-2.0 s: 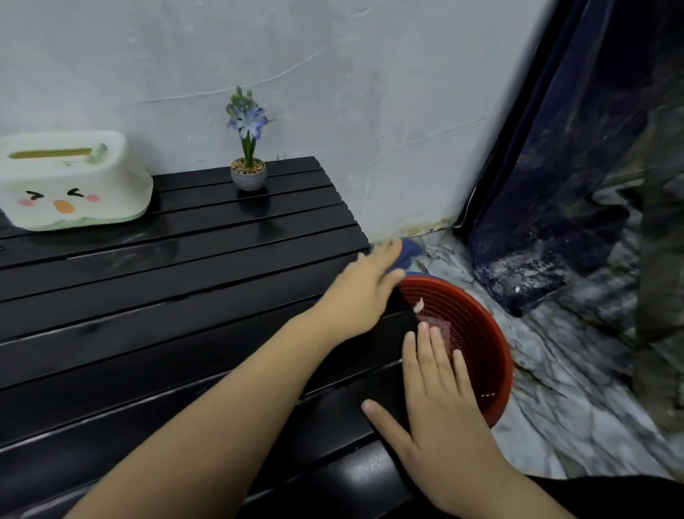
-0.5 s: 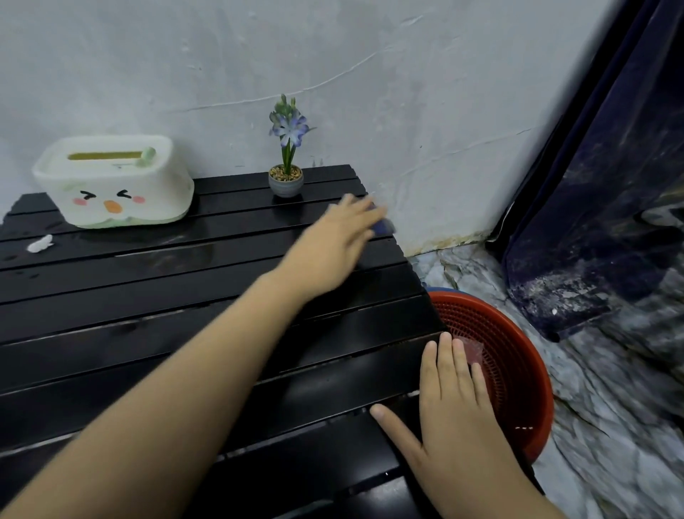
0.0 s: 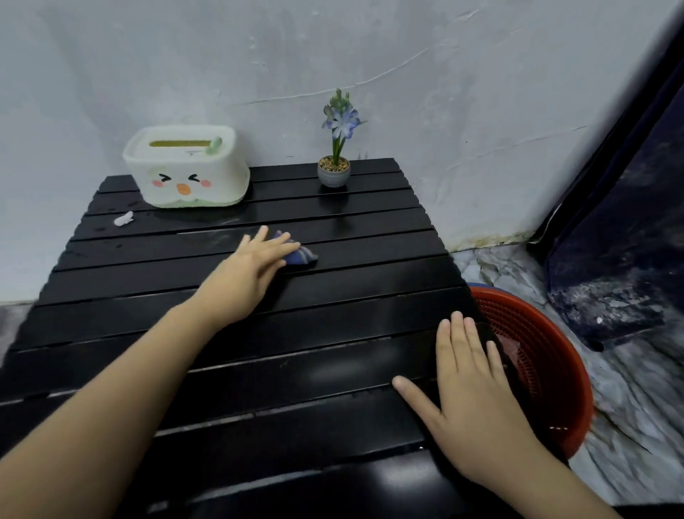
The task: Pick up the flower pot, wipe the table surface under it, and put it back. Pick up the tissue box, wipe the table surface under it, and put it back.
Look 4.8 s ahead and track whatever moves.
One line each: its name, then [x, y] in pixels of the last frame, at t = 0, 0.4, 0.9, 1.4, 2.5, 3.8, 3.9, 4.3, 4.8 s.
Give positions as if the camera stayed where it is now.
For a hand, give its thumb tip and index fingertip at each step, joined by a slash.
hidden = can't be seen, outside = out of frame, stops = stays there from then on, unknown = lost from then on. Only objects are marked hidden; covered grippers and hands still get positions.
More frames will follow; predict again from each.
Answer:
blue cleaning cloth: [296, 254] [114, 286] [230, 370] [127, 430] outside [135, 187] [186, 182] [256, 185] [230, 177]
white tissue box with cartoon face: [187, 167] [187, 167] [187, 167] [187, 167] [187, 167] [202, 100] [204, 98] [202, 97] [209, 84]
left hand: [278, 263]/[294, 243] [92, 295]/[97, 277] [210, 396]/[226, 354] [102, 479]/[105, 421] outside [131, 195]/[132, 193] [181, 190]/[181, 181] [243, 190]/[253, 171] [216, 184]/[225, 176]
right hand: [404, 378]/[447, 312] [359, 402]/[402, 316] [349, 427]/[386, 328] outside/[297, 385] [187, 255]/[218, 211] [218, 144]/[242, 81] [220, 141]/[247, 80] [220, 139]/[246, 78] [228, 125]/[255, 62]

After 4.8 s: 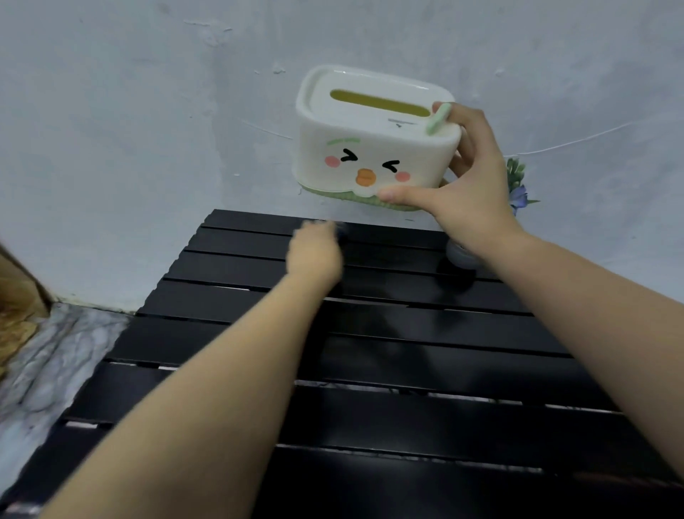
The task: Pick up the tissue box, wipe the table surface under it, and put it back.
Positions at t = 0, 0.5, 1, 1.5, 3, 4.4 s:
blue cleaning cloth: [339, 233] [324, 206] [393, 239] [308, 265] [250, 297] outside
white tissue box with cartoon face: [376, 138] [373, 137] [385, 146] [368, 179] [347, 228] [347, 228]
small white paper scrap: [286, 312] [286, 312] [286, 312] [286, 312] [286, 312] outside
left hand: [324, 240]/[333, 231] [313, 213]/[324, 198] [381, 247]/[392, 231] [316, 249]/[341, 237] [228, 314]/[243, 286] outside
right hand: [383, 190]/[432, 118] [378, 189]/[428, 118] [391, 194]/[438, 127] [377, 221]/[413, 160] outside/[558, 500] outside

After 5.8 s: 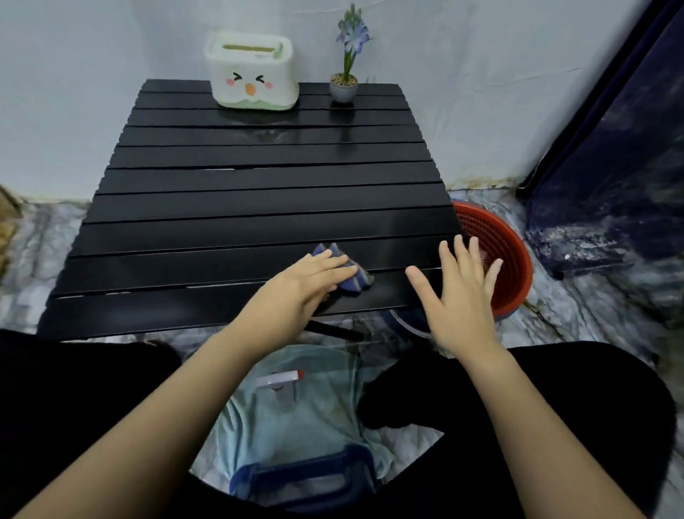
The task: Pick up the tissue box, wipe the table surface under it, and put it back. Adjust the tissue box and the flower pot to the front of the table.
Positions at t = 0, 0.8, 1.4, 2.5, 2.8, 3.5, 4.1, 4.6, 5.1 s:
blue cleaning cloth: [346, 272] [110, 239] [121, 290] stops
white tissue box with cartoon face: [252, 72] [252, 72] [252, 72] [252, 71] [242, 71] [219, 116] stops
small gray pot with blue flower: [343, 88] [343, 88] [343, 88] [343, 88] [343, 88] [343, 88] [343, 88] [341, 89] [309, 118]
left hand: [327, 285]/[349, 266] [79, 271]/[90, 243] [178, 213]/[169, 185] [231, 102]/[212, 32] [218, 111]/[195, 38] [199, 149]/[171, 84] [339, 137]/[337, 114] [343, 157]/[336, 147] [315, 181]/[313, 158]
right hand: [414, 268]/[444, 240] [274, 296]/[292, 258] [253, 233]/[264, 210] [266, 98]/[285, 41] [261, 104]/[280, 41] [239, 146]/[263, 75] [338, 93]/[338, 72] [331, 98]/[328, 80] [296, 133]/[293, 106]

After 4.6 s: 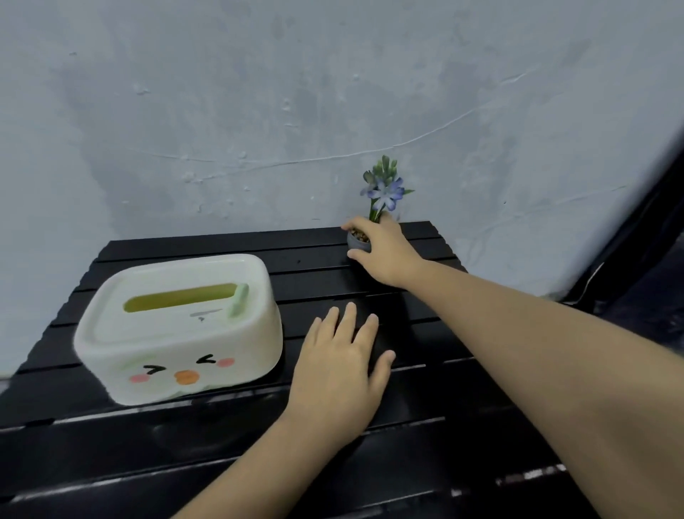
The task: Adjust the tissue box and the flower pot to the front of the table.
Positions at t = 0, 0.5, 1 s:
small gray pot with blue flower: [363, 242] [331, 309] [311, 337]
left hand: [385, 356]/[367, 328] [352, 435]/[341, 376] outside/[315, 454]
right hand: [350, 253]/[344, 230] [311, 330]/[304, 287] [290, 360]/[285, 312]

